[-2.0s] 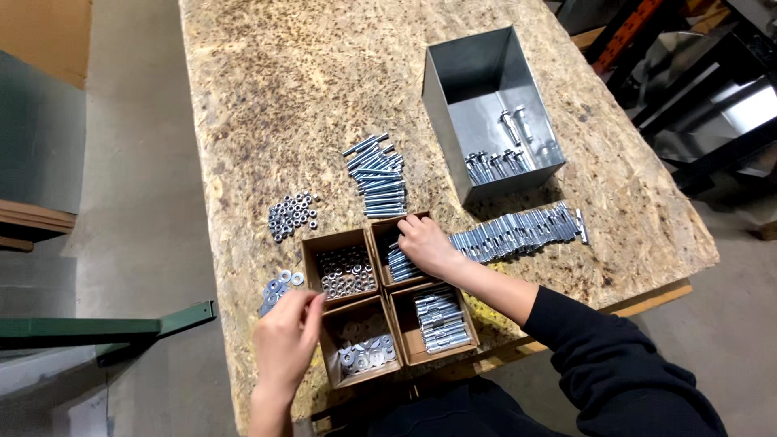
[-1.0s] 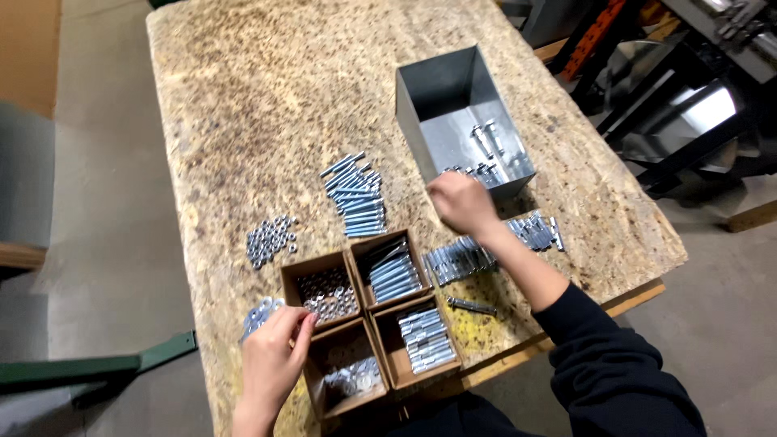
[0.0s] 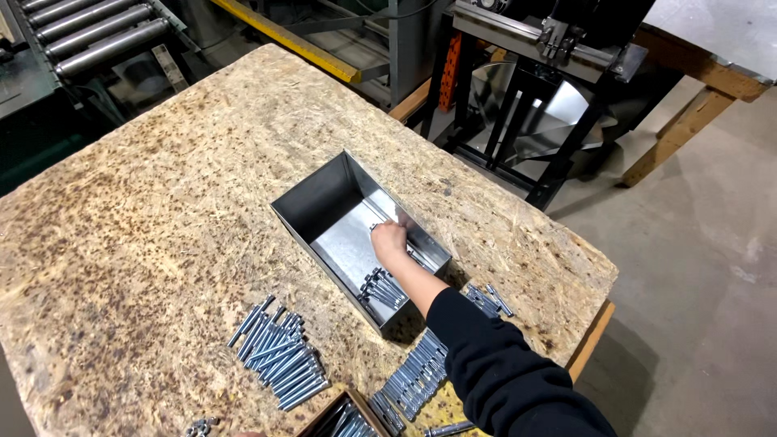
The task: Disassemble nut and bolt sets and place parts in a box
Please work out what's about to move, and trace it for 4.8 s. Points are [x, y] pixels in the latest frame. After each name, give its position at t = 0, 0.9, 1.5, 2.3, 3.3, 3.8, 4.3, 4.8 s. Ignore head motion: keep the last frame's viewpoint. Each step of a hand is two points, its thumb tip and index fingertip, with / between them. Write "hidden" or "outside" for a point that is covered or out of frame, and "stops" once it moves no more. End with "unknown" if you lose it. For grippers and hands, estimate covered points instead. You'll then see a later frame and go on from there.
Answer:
steel bolt: [376, 228] outside outside outside outside outside outside outside
left hand: [273, 414]/[274, 413] outside outside outside outside outside outside outside
right hand: [383, 233]/[385, 232] outside outside outside outside outside outside outside

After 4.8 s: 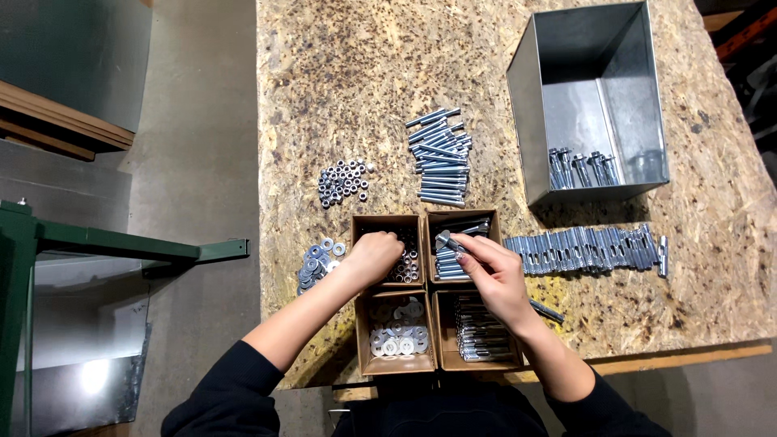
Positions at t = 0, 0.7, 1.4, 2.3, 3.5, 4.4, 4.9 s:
steel bolt: [452, 243] [460, 243] [459, 244] [460, 251] [475, 301] [520, 327] [559, 295]
slotted metal sleeve: [455, 245] [463, 246] [463, 246] [465, 254] [477, 302] [488, 323] hidden
left hand: [390, 253]/[392, 254] [388, 250]/[390, 254] [386, 252]/[388, 255] [389, 243]/[396, 242] [401, 342]/[398, 326] [459, 325]/[463, 326] [468, 335]/[473, 334]
right hand: [458, 253]/[448, 239] [467, 254]/[456, 239] [468, 256]/[457, 241] [467, 263]/[456, 246] [478, 308]/[472, 288] [505, 330]/[495, 312] [570, 311]/[560, 294]

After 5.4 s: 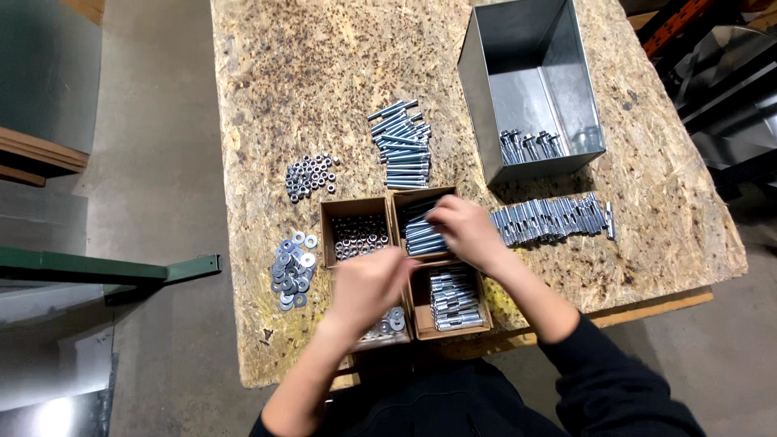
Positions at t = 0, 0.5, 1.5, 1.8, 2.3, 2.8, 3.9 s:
steel bolt: hidden hidden hidden hidden [582, 97] [466, 221] [374, 295]
steel hex nut: hidden hidden hidden hidden [581, 90] [459, 217] [365, 293]
flat steel washer: hidden hidden hidden hidden [582, 92] [462, 220] [370, 293]
left hand: [414, 266]/[404, 268] [315, 269]/[312, 274] [379, 207]/[377, 202] [396, 193]/[396, 188] [405, 191]/[405, 187] [413, 231]/[414, 216] [366, 291]/[366, 278]
right hand: [435, 228]/[430, 222] [445, 214]/[437, 221] [568, 139]/[565, 139] [551, 139]/[551, 137] [577, 102]/[585, 79] [476, 235]/[464, 211] [387, 300]/[380, 298]

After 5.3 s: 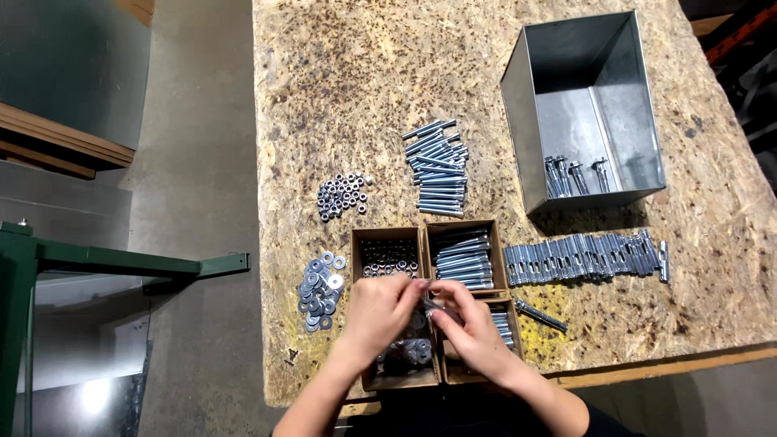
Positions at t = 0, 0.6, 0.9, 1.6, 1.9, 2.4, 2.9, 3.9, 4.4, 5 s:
steel bolt: [432, 303] [426, 264] [424, 256] [462, 245] [462, 247] [463, 250] [466, 249] [430, 332] [461, 331] [456, 367]
flat steel washer: [427, 302] [419, 261] [430, 254] [454, 241] [455, 242] [455, 245] [460, 245] [423, 331] hidden hidden
slotted metal sleeve: hidden [431, 266] [428, 260] [465, 247] [466, 251] [467, 252] [471, 252] [436, 333] [465, 333] [451, 366]
left hand: [421, 281]/[413, 302] [415, 244]/[402, 260] [416, 244]/[403, 252] [382, 281]/[388, 278] [383, 278]/[387, 277] [387, 256]/[391, 255] [389, 257]/[391, 261] [422, 341]/[423, 317] [393, 340]/[400, 337] [440, 368]/[429, 366]
right hand: [432, 313]/[426, 288] [427, 270]/[424, 250] [425, 262]/[422, 244] [463, 253]/[460, 237] [465, 253]/[462, 237] [468, 255]/[464, 239] [472, 256]/[466, 242] [434, 339]/[426, 327] [469, 342]/[460, 324] [451, 372]/[447, 353]

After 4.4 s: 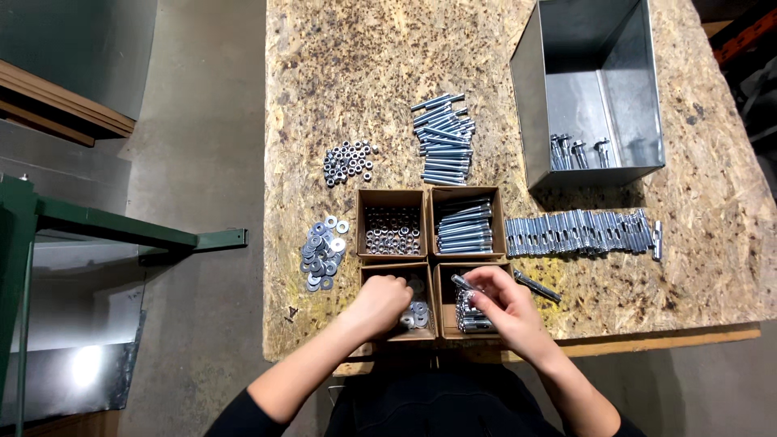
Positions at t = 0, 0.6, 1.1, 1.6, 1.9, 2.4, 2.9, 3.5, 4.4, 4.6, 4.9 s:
steel bolt: [465, 285] [458, 318] [594, 264] [563, 259] [498, 237] hidden hidden hidden hidden hidden hidden
slotted metal sleeve: [469, 288] [453, 318] [465, 293] hidden hidden hidden hidden hidden hidden hidden hidden
steel bolt: [602, 154] [602, 154] [602, 154] [602, 154] [602, 154] [602, 154] [608, 138] [614, 120] [410, 219] [402, 214] [410, 213]
steel hex nut: [601, 143] [601, 143] [601, 143] [601, 143] [601, 143] [601, 143] hidden hidden [403, 219] stops
flat steel washer: [601, 146] [601, 146] [601, 146] [601, 146] [601, 146] [601, 146] hidden hidden [404, 217] stops
left hand: [395, 302]/[401, 300] [443, 317]/[432, 315] [464, 296]/[458, 292] [471, 312]/[472, 310] [444, 272]/[443, 275] [388, 263]/[386, 263] [362, 225]/[362, 218] [342, 206]/[344, 197] [396, 215]/[402, 206] [393, 206]/[384, 230] [395, 215]/[401, 201]
right hand: [472, 296]/[464, 279] [453, 324]/[450, 307] [602, 276]/[598, 259] [570, 276]/[561, 256] [511, 246]/[500, 233] [471, 222]/[470, 223] [606, 133]/[608, 127] [610, 130]/[619, 131] [417, 223]/[401, 216] [407, 222]/[394, 213] [419, 220]/[404, 211]

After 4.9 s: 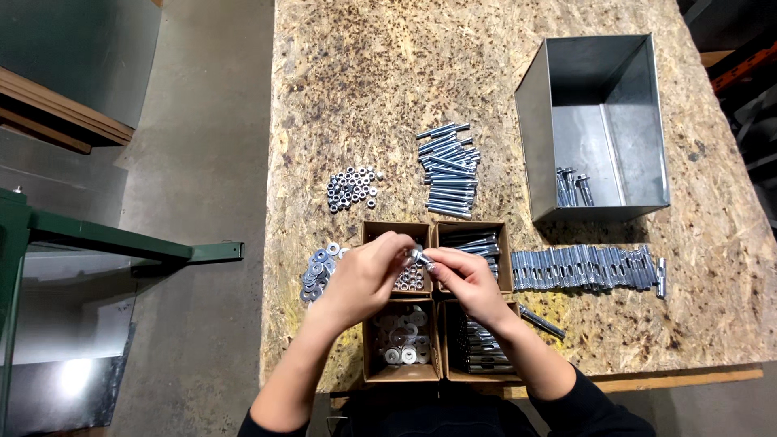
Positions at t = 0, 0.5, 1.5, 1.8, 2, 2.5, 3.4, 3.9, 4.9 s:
steel bolt: [421, 257] [429, 252] [432, 235] [435, 243] [466, 237] [481, 248] [491, 252] stops
steel hex nut: [412, 251] [415, 244] [421, 229] [414, 241] [411, 248] hidden hidden hidden hidden
flat steel washer: [416, 254] [426, 250] [425, 232] [426, 239] [458, 232] [473, 243] [484, 247] stops
left hand: [406, 261]/[413, 246] [421, 239]/[402, 255] [420, 236]/[422, 227] [404, 220]/[397, 247] [404, 239]/[409, 241] [395, 259]/[396, 262] stops
right hand: [431, 264]/[415, 254] [433, 260]/[420, 249] [437, 246]/[425, 238] [440, 253]/[429, 240] [469, 250]/[459, 238] [482, 258]/[472, 247] [494, 264]/[485, 256] stops

